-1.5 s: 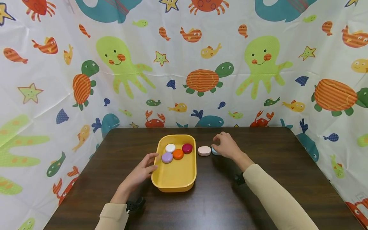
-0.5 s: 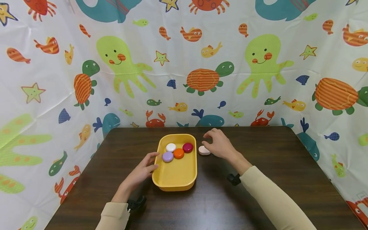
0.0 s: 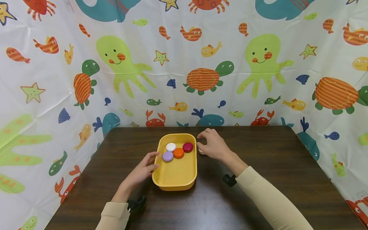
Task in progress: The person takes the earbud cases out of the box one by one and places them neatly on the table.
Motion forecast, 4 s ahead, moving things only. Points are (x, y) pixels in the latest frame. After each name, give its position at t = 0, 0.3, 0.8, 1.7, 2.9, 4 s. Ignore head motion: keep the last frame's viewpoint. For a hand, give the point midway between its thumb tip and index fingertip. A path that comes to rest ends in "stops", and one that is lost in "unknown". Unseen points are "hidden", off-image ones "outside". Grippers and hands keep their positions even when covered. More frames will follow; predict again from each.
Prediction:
right hand: (186, 141) (183, 142) (178, 143) (170, 144) (165, 153) (164, 160)

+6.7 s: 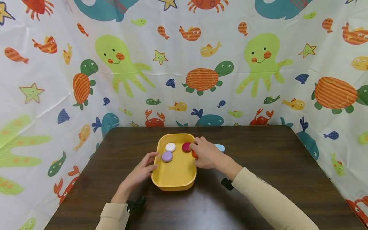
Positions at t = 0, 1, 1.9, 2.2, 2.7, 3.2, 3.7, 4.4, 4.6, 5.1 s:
round orange earbud case: (195, 154) (213, 147) (224, 145) (227, 145) (229, 148) (230, 148) stops
right hand: (181, 156) (199, 148) (210, 147) (213, 147) (215, 149) (216, 149) (214, 145) (203, 141) (200, 141) (193, 141)

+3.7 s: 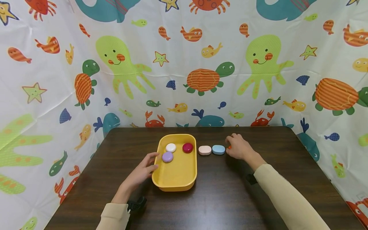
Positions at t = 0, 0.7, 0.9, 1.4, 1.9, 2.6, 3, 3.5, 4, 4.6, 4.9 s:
right hand: (214, 145) (204, 142) (201, 141) (193, 141) (188, 142) (178, 143) (175, 144) (168, 145) (163, 148) (158, 147) (157, 146)

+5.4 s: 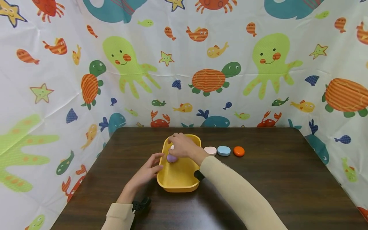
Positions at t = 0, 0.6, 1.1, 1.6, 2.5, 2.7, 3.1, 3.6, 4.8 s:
round lavender earbud case: (172, 158) (172, 158) (171, 158) (169, 159) (169, 153) (168, 152) (170, 150) (173, 151) (187, 156)
right hand: (158, 146) (157, 151) (157, 154) (156, 158) (156, 154) (156, 153) (158, 150) (161, 151) (175, 156)

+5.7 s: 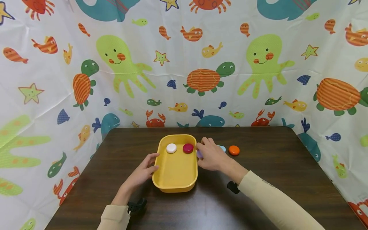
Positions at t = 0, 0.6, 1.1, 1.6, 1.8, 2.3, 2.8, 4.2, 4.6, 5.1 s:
round lavender earbud case: (200, 155) (205, 156) (204, 160) stops
right hand: (186, 154) (191, 156) (191, 160) (190, 163) (190, 164) (189, 160) (187, 154) (168, 144) (164, 143) (158, 141)

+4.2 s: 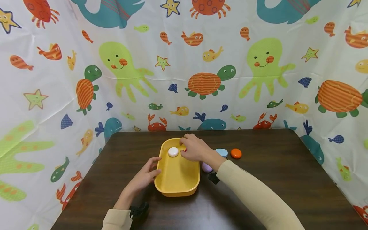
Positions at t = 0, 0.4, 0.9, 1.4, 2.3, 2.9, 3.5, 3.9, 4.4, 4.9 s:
right hand: (170, 148) (165, 146) (160, 144) (159, 147) (157, 156) (158, 160) (158, 160) (157, 159) (158, 155) (159, 156)

